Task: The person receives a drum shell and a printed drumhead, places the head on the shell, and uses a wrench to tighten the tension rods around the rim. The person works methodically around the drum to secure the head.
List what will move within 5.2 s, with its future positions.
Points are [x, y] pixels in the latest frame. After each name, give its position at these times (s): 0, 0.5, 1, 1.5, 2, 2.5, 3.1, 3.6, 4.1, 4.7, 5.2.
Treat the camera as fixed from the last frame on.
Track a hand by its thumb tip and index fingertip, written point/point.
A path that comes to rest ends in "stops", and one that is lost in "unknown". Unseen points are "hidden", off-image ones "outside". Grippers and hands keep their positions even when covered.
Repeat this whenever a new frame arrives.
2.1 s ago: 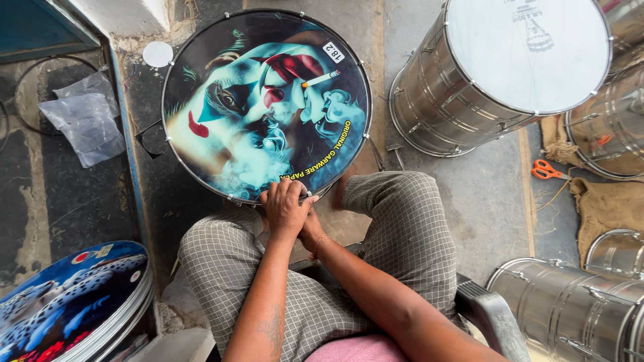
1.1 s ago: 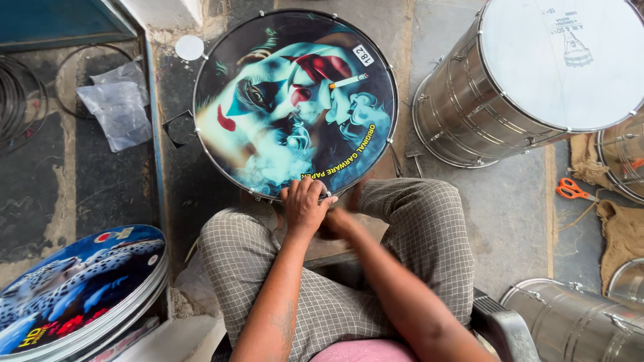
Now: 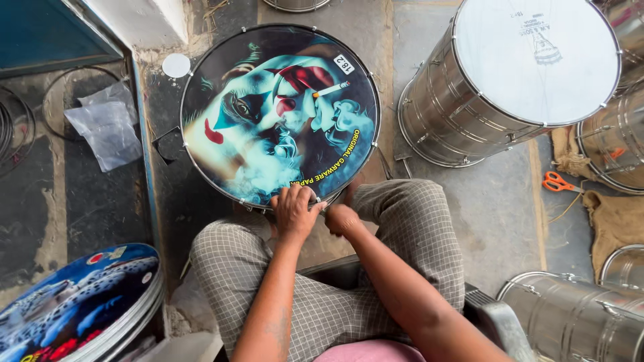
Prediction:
steel drum with Joker-print head: [281, 120] [285, 114] [277, 111] [275, 109] [276, 115] [269, 113] [267, 115] [268, 115] [270, 114] [268, 113] [265, 117]
small steel wrench: [325, 206] [348, 188] [386, 132] [332, 187] [326, 198] [341, 210] [337, 204] [335, 199] [327, 210] [318, 224] hidden
left hand: [325, 204]/[311, 198] [210, 158]/[201, 166] [283, 195]/[277, 204] [316, 199]/[304, 186] [313, 202]/[303, 182] [323, 198]/[313, 185] [322, 198]/[315, 189] stops
right hand: [330, 225]/[331, 230] [343, 177]/[341, 185] [381, 133]/[379, 130] [334, 194]/[331, 196] [332, 202]/[327, 203] [338, 214]/[337, 213] [298, 211]/[294, 207] [339, 204]/[342, 201] [300, 213]/[297, 213] [315, 229]/[314, 229] [302, 219]/[299, 219]

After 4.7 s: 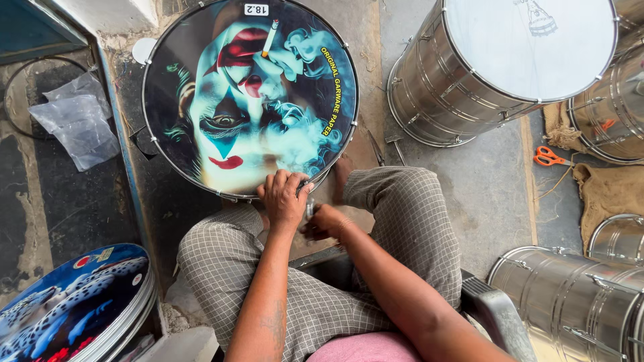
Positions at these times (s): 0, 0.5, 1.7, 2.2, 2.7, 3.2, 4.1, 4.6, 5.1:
small steel wrench: [310, 212] hidden hidden hidden [316, 192] [311, 200] [302, 216] [313, 193] [313, 200]
right hand: [307, 218]/[306, 218] [293, 208]/[290, 208] [320, 197]/[316, 194] [292, 210]/[294, 210] [323, 192]/[325, 191] [287, 196]/[282, 197] [294, 217]/[290, 217] [322, 192]/[324, 190] [287, 203]/[284, 205]

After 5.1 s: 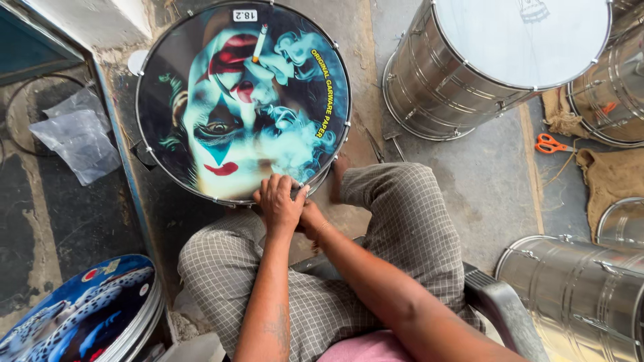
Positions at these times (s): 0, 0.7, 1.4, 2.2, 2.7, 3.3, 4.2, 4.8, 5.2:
steel drum with Joker-print head: [243, 104] [243, 103] [245, 102] [244, 101] [242, 100] [249, 106] [242, 126] stops
small steel wrench: [314, 199] [314, 210] [318, 189] [339, 176] [353, 167] [358, 103] [310, 218] [286, 219] [319, 198]
left hand: [308, 187]/[294, 185] [309, 187]/[296, 185] [309, 190]/[294, 188] [310, 189]/[296, 187] [213, 162]/[195, 166] [243, 181]/[236, 191] [362, 265]/[345, 252] [363, 261]/[346, 248] [368, 235]/[351, 223]
right hand: [288, 204]/[286, 205] [312, 215]/[311, 220] [330, 191]/[330, 189] [298, 208]/[297, 207] [344, 163]/[345, 169] [349, 107]/[357, 114] [314, 225]/[316, 228] [288, 215]/[286, 212] [331, 199]/[330, 192]

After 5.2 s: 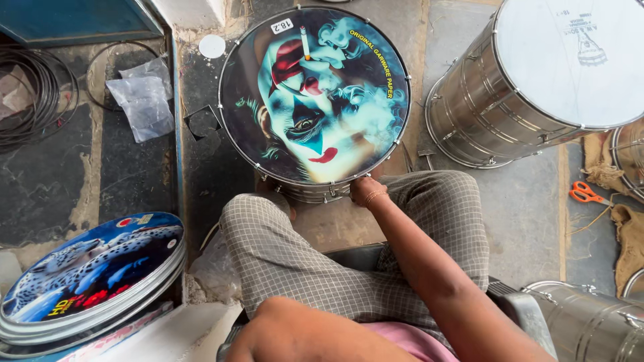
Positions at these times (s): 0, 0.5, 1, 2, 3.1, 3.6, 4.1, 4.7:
small steel wrench: [345, 192] [324, 206] [364, 178] [355, 191] [325, 208] [336, 195] [340, 201] [344, 209]
left hand: [409, 210]/[394, 198] [332, 187]/[320, 174] [337, 188]/[322, 181] stops
right hand: [357, 194]/[356, 188] [313, 212]/[312, 212] [368, 186]/[372, 183] [354, 205]/[358, 204] [321, 216]/[319, 219] [349, 197]/[351, 199] [310, 204]/[309, 206] [342, 219]/[340, 225]

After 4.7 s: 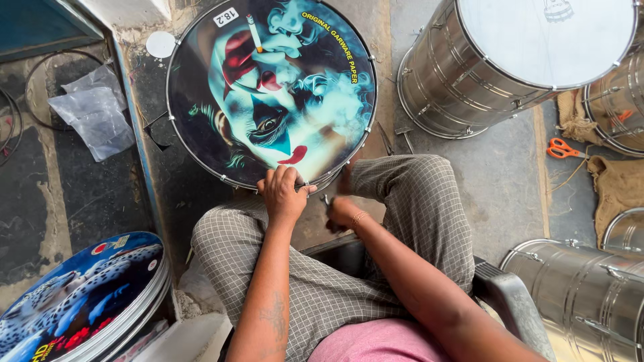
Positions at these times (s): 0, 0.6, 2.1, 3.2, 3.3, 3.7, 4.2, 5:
small steel wrench: [328, 204] hidden [318, 195] [315, 194] [317, 198] [305, 210] [314, 201] [317, 199]
right hand: [327, 215]/[326, 221] [320, 219]/[320, 212] [326, 198]/[330, 200] [328, 196]/[329, 197] [329, 204]/[331, 204] [298, 219]/[298, 218] [320, 210]/[321, 207] [290, 202]/[290, 203]

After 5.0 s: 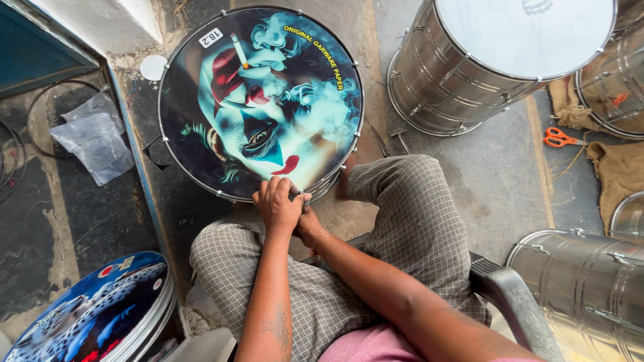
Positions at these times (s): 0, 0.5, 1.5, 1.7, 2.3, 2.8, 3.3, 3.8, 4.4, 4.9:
steel drum with Joker-print head: [261, 106] [256, 104] [260, 110] [258, 108] [259, 106] [259, 104] [261, 103] [246, 99] [261, 103] [249, 96]
small steel wrench: [314, 204] [316, 202] [311, 206] [312, 200] [304, 210] [304, 208] [319, 195] [335, 179] [341, 160] [354, 92]
left hand: [310, 196]/[292, 193] [310, 195]/[292, 192] [310, 198]/[292, 197] [310, 195]/[292, 193] [311, 197]/[292, 193] [310, 196]/[292, 193] [310, 194]/[293, 192] [301, 196]/[282, 151] [189, 160]/[186, 169] [272, 188]/[266, 199]
right hand: [288, 210]/[288, 210] [325, 210]/[328, 207] [321, 223]/[315, 219] [326, 208]/[330, 211] [293, 216]/[292, 217] [289, 210]/[291, 209] [320, 209]/[322, 205] [338, 188]/[340, 195] [330, 157]/[337, 159] [354, 103]/[353, 101]

